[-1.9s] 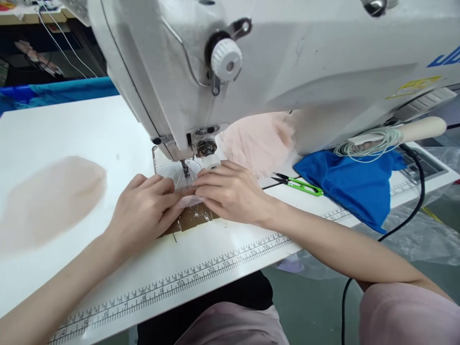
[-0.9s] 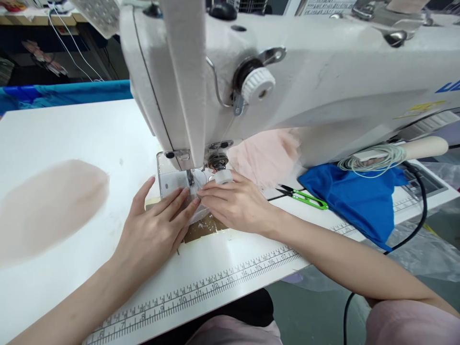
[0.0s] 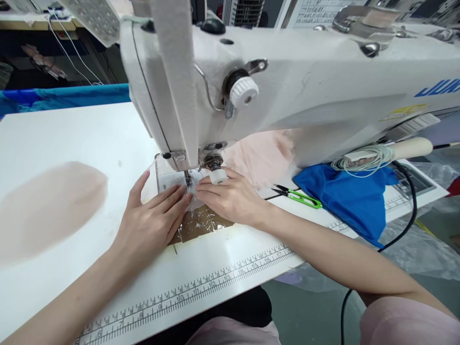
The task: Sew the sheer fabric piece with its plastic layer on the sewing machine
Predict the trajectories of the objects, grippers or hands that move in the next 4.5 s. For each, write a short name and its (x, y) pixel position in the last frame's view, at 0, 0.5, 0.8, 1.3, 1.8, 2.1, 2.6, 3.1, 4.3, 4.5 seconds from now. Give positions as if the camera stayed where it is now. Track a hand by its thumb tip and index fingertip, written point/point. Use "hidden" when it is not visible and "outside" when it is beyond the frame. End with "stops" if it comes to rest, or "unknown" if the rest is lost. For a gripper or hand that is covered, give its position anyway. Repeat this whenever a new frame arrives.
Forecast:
sheer pale pink fabric piece: (190, 188) (187, 185) (187, 185) (187, 185) (189, 202) (188, 207) (191, 207) stops
left hand: (183, 207)/(197, 195) (183, 202)/(196, 191) (182, 200)/(195, 190) (182, 200)/(196, 191) (180, 204)/(170, 205) (177, 201)/(187, 192) (186, 208)/(193, 193) (191, 213)/(194, 192) (183, 224)/(196, 210) (186, 219)/(196, 206)
right hand: (203, 191)/(199, 196) (203, 188)/(197, 193) (204, 185)/(199, 191) (203, 183)/(199, 190) (208, 190)/(195, 193) (200, 200)/(191, 204) (199, 196)/(200, 191) (198, 196)/(198, 188) (197, 247)/(197, 210) (202, 207)/(201, 211)

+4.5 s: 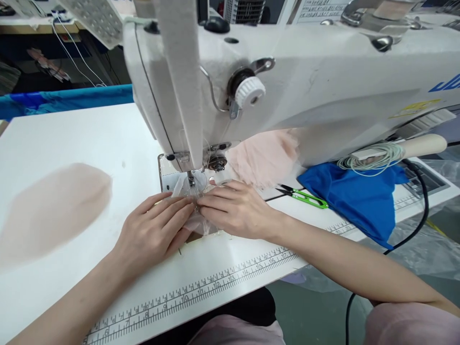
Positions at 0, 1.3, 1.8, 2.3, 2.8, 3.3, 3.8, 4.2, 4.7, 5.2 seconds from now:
sheer pale pink fabric piece: (195, 204) (194, 200) (193, 197) (192, 188) (190, 183) (187, 178) (180, 172) (180, 170) (157, 175) (179, 228)
left hand: (189, 220)/(200, 207) (186, 215)/(197, 197) (182, 212)/(195, 197) (183, 217)/(198, 202) (187, 214)/(195, 196) (186, 212)/(193, 193) (187, 201)/(189, 182) (186, 199)/(184, 177) (188, 242)/(219, 231) (185, 225)/(198, 217)
right hand: (205, 208)/(205, 212) (204, 208)/(205, 211) (205, 204)/(201, 205) (204, 203)/(200, 201) (211, 200)/(198, 198) (211, 197)/(197, 196) (210, 191)/(196, 188) (214, 189)/(201, 185) (214, 188)/(199, 185) (204, 195)/(198, 194)

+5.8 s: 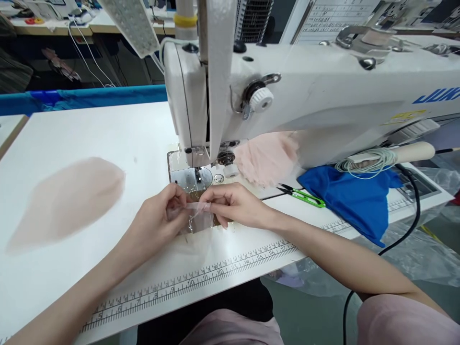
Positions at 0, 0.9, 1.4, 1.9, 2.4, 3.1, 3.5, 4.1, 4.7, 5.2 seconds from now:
sheer pale pink fabric piece: (195, 225) (194, 225) (191, 226) (194, 222) (194, 222) (193, 234) (194, 224) (201, 209) (203, 206) (203, 204)
left hand: (190, 208)/(187, 206) (188, 207)/(172, 208) (202, 209)/(184, 212) (195, 205)/(196, 204) (196, 206)/(197, 208) (199, 218)/(203, 219) (194, 211)/(190, 212) (202, 218)/(209, 201) (202, 205)/(206, 188) (199, 201)/(203, 185)
right hand: (200, 207)/(200, 212) (200, 209)/(203, 206) (201, 215)/(206, 208) (204, 208)/(203, 198) (203, 210)/(202, 206) (208, 224)/(208, 233) (204, 203)/(206, 211) (209, 187)/(209, 193) (216, 195)/(207, 188) (216, 193)/(208, 186)

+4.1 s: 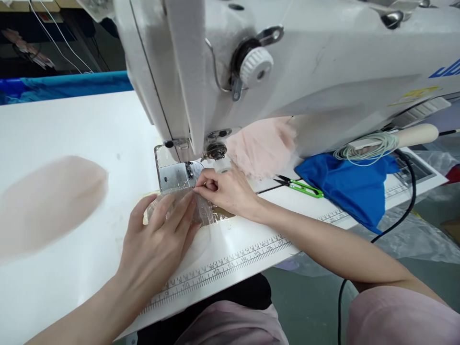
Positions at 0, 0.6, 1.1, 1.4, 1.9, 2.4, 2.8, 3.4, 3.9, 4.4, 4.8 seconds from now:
sheer pale pink fabric piece: (193, 209) (195, 205) (195, 203) (195, 202) (193, 203) (188, 201) (188, 197) (182, 191) (191, 199) (193, 194) (191, 188)
left hand: (194, 219)/(200, 200) (193, 204)/(197, 185) (190, 200)/(194, 182) (191, 202)/(199, 183) (189, 200)/(196, 182) (199, 244)/(189, 229) (172, 204)/(183, 214) (187, 195)/(187, 199) (193, 214)/(191, 208) (189, 217)/(201, 203) (187, 207)/(199, 193)
right hand: (200, 184)/(201, 190) (208, 192)/(199, 185) (208, 190)/(200, 183) (209, 189)/(200, 182) (208, 189)/(198, 180) (209, 194)/(202, 198) (201, 203)/(205, 200) (205, 180)/(195, 181) (208, 196)/(208, 205) (207, 198)/(207, 207) (204, 191)/(203, 197)

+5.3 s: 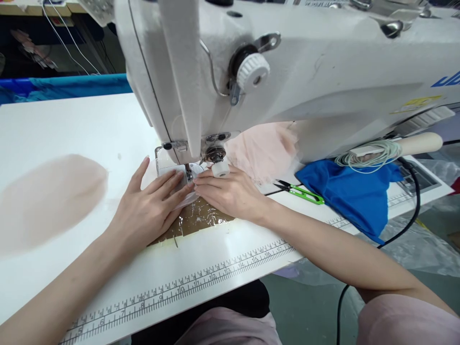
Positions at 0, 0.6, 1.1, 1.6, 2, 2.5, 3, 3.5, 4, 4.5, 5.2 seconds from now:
sheer pale pink fabric piece: (187, 184) (187, 184) (187, 180) (185, 179) (186, 178) (188, 200) (184, 196) (191, 193) (193, 191) (195, 192) (191, 189)
left hand: (182, 201)/(198, 186) (179, 204)/(198, 190) (179, 198)/(193, 185) (178, 196)/(193, 183) (180, 197)/(195, 182) (175, 199)/(171, 195) (160, 192)/(183, 182) (173, 198)/(193, 187) (172, 204)/(195, 188) (175, 204)/(196, 188) (178, 202)/(194, 184)
right hand: (202, 188)/(196, 190) (203, 186)/(195, 189) (203, 182)/(196, 184) (203, 181)/(198, 185) (203, 181)/(196, 183) (209, 183)/(197, 189) (200, 202)/(193, 205) (201, 189)/(202, 188) (201, 186)/(195, 175) (201, 187)/(195, 174) (203, 190)/(197, 195)

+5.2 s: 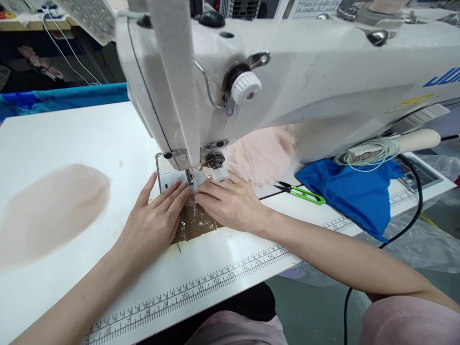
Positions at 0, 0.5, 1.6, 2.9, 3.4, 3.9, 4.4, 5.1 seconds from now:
sheer pale pink fabric piece: (193, 195) (192, 193) (193, 190) (189, 181) (187, 177) (185, 174) (184, 178) (130, 344)
left hand: (180, 208)/(196, 189) (186, 200)/(192, 196) (185, 206)/(193, 192) (186, 201)/(193, 183) (187, 199)/(188, 178) (185, 197)/(184, 176) (177, 203)/(183, 184) outside
right hand: (204, 194)/(198, 199) (194, 210)/(194, 193) (202, 200)/(199, 204) (200, 196)/(196, 194) (199, 194)/(195, 188) (201, 190)/(196, 183) (205, 186)/(198, 188) (159, 304)/(146, 327)

